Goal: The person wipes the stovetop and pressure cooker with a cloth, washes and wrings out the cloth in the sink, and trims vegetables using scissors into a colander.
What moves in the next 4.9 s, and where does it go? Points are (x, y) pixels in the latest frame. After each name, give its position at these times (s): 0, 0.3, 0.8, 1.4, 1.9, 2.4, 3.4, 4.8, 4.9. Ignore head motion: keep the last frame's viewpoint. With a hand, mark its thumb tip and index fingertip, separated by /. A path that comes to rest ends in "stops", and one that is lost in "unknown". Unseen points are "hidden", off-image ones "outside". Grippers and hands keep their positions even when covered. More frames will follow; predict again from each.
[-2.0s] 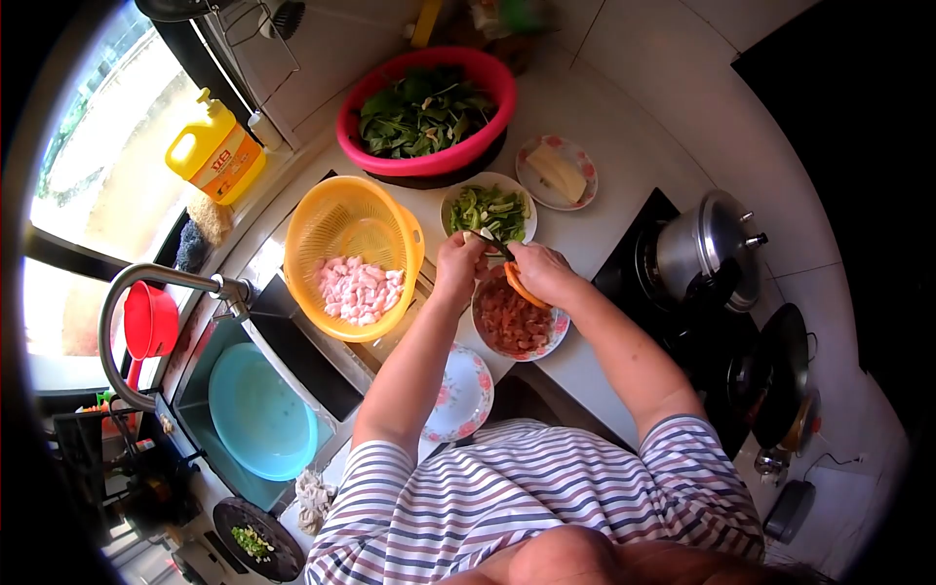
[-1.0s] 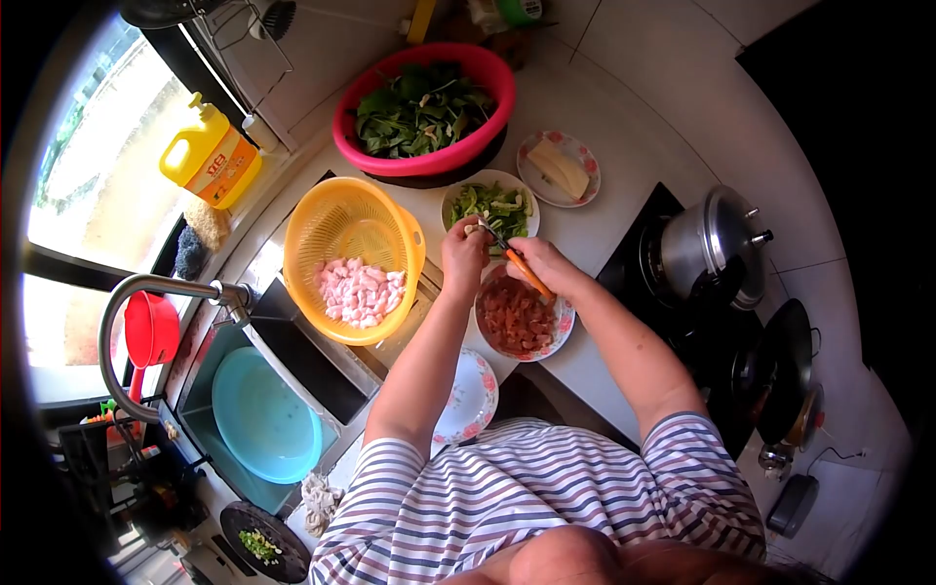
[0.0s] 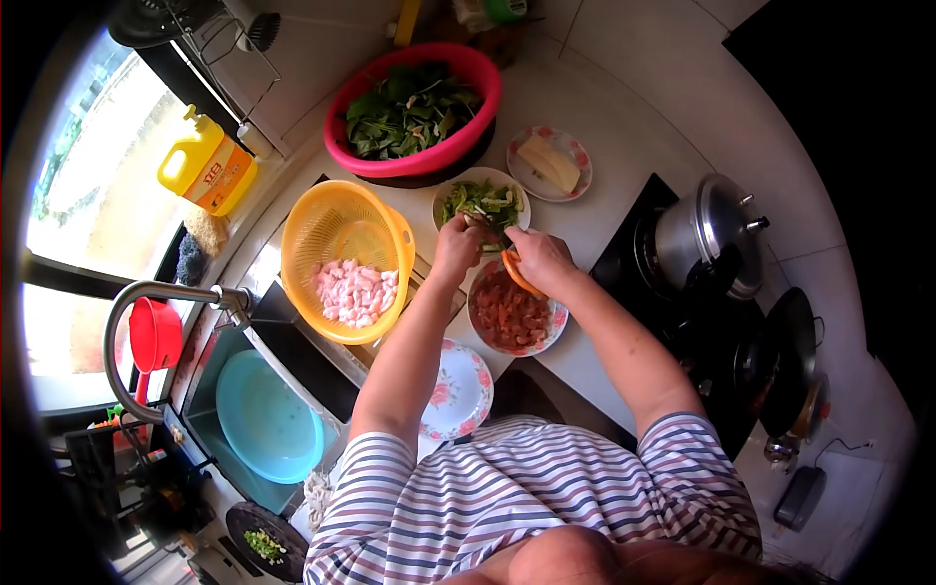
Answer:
orange-handled scissors: (507, 253) (514, 255) (519, 255) (514, 257) (514, 261) (515, 258) (513, 255) (537, 257) (536, 257)
left hand: (480, 230)/(488, 225) (487, 235)/(493, 239) (483, 231)/(494, 237) (494, 238)/(495, 245) (491, 244)/(492, 251) (491, 241)/(493, 251) (490, 230)/(492, 239) (492, 273)/(496, 268) (491, 276)/(494, 270)
right hand: (515, 256)/(516, 239) (520, 260)/(519, 245) (522, 259)/(520, 244) (518, 259)/(518, 252) (521, 266)/(518, 251) (523, 261)/(518, 247) (517, 258)/(521, 251) (541, 256)/(541, 258) (542, 258)/(542, 259)

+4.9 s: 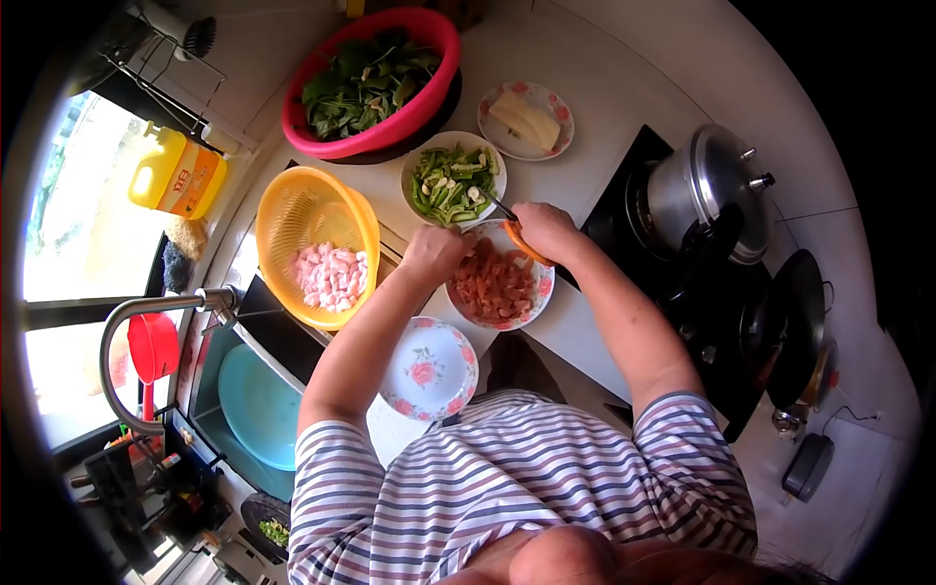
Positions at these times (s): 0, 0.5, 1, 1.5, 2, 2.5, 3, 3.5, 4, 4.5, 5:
orange-handled scissors: (513, 224) (495, 232) (483, 227) (483, 227) (493, 219) (490, 225) (487, 221) (487, 223) (484, 219) (480, 220) (500, 213)
peeled garlic cloves: hidden (465, 196) (450, 199) (451, 190) (452, 182) (452, 192) (458, 193) (457, 194) (449, 189) (450, 187) (443, 193)
left hand: (465, 248)/(469, 241) (460, 204)/(465, 207) (453, 203)/(458, 207) (455, 203)/(460, 208) (447, 182)/(456, 189) (449, 199)/(454, 201) (457, 196)/(461, 200) (459, 202)/(462, 202) (447, 190)/(449, 195) (448, 186)/(452, 188) (426, 205)/(427, 191)
right hand: (519, 224)/(520, 225) (507, 230)/(503, 220) (492, 228)/(492, 221) (493, 232)/(493, 222) (498, 223)/(500, 218) (496, 231)/(496, 228) (499, 222)/(496, 216) (500, 224)/(497, 218) (497, 222)/(493, 213) (493, 217)/(493, 212) (505, 211)/(504, 207)

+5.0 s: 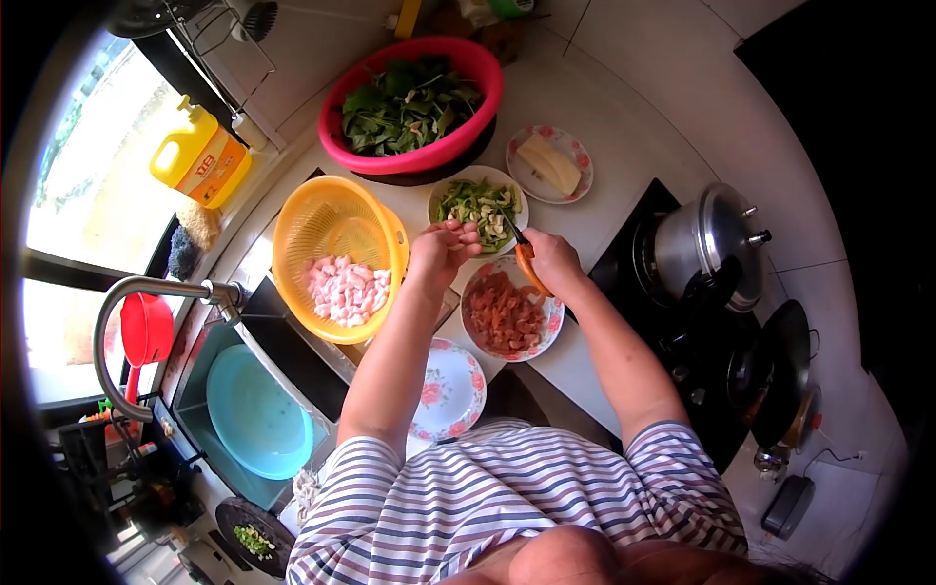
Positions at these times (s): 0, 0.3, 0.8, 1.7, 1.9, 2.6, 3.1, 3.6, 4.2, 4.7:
orange-handled scissors: (522, 250) (523, 254) (508, 257) (536, 277) (525, 308) (442, 420) (390, 447) (404, 431) (415, 172) (423, 153)
peeled garlic cloves: (470, 224) (467, 228) (478, 226) (446, 306) (439, 322) (374, 417) (349, 438) (359, 405) (374, 127) (382, 113)
left hand: (454, 234)/(455, 220) (468, 229)/(473, 224) (476, 227)/(473, 226) (459, 280)/(463, 273) (433, 323)/(433, 320) (368, 416)/(376, 419) (342, 439)/(349, 436) (349, 404)/(355, 400) (369, 133)/(375, 130) (381, 118)/(385, 118)
right hand: (528, 249)/(527, 245) (524, 254)/(526, 248) (508, 260)/(507, 246) (529, 285)/(527, 272) (520, 320)/(521, 304) (444, 433)/(434, 412) (392, 451)/(382, 440) (401, 433)/(399, 417) (424, 180)/(420, 153) (429, 156)/(433, 139)

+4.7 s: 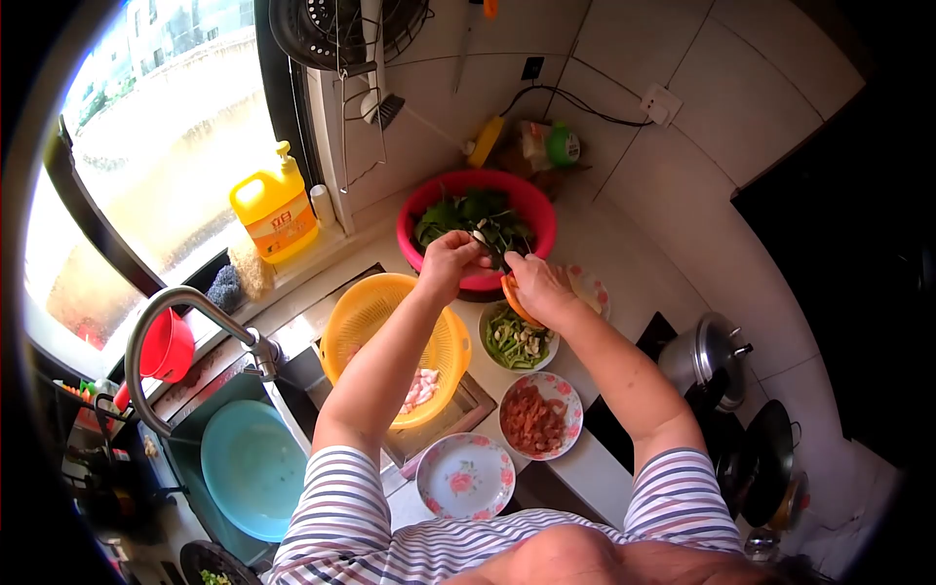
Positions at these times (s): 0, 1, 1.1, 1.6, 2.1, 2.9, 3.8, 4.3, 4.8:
orange-handled scissors: (507, 278) (505, 278) (504, 278) (531, 272) (490, 255) outside hidden hidden (565, 21)
off-white cloth: (308, 566) (308, 566) (308, 566) (308, 566) (308, 566) (308, 566) (308, 566) (308, 569) (329, 581)
left hand: (477, 240)/(479, 242) (478, 245)/(481, 245) (477, 243)/(480, 244) (470, 241)/(475, 216) (496, 276)/(500, 266) (362, 397)/(368, 394) (366, 543)/(360, 531) (347, 572)/(341, 571) (382, 584)/(364, 562)
right hand: (512, 281)/(516, 268) (512, 279)/(515, 270) (510, 278)/(513, 270) (536, 261)/(542, 254) (545, 258)/(532, 246) outside (477, 260)/(467, 252) (488, 570)/(481, 564) (579, 578)/(579, 580)

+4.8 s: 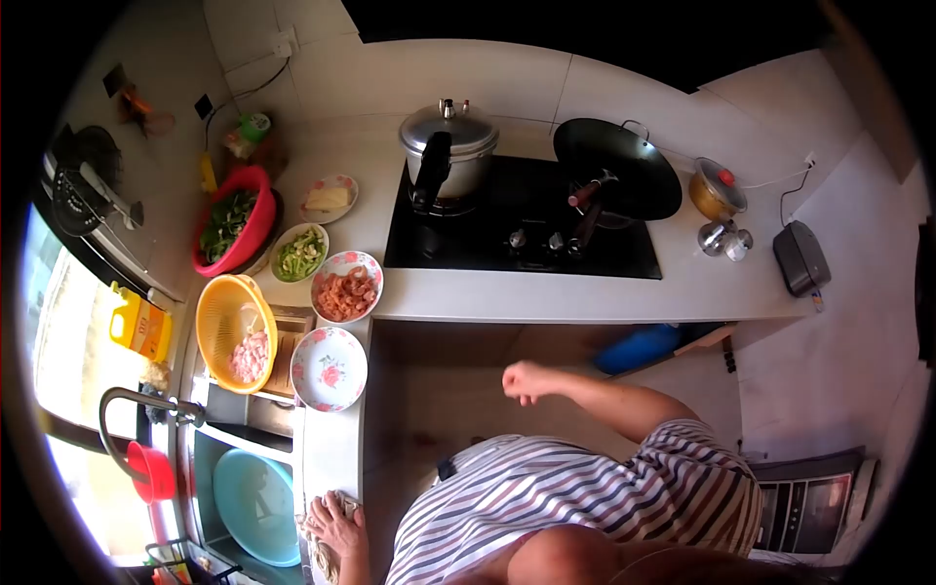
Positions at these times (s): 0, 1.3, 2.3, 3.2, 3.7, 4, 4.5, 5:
off-white cloth: (328, 538) (329, 531) (318, 567) outside (264, 568) (324, 337) (476, 126) (412, 101)
left hand: (357, 510)/(327, 497) (352, 507)/(330, 497) (339, 543)/(331, 531) outside (350, 582)/(324, 574) (334, 546)/(322, 537) (314, 512)/(303, 504) (308, 507)/(296, 498)
right hand: (502, 386)/(507, 387) (454, 263)/(448, 277) (474, 489)/(477, 488) outside (274, 563)/(259, 547) (384, 294)/(373, 244) (481, 123)/(481, 114) (417, 106)/(409, 106)

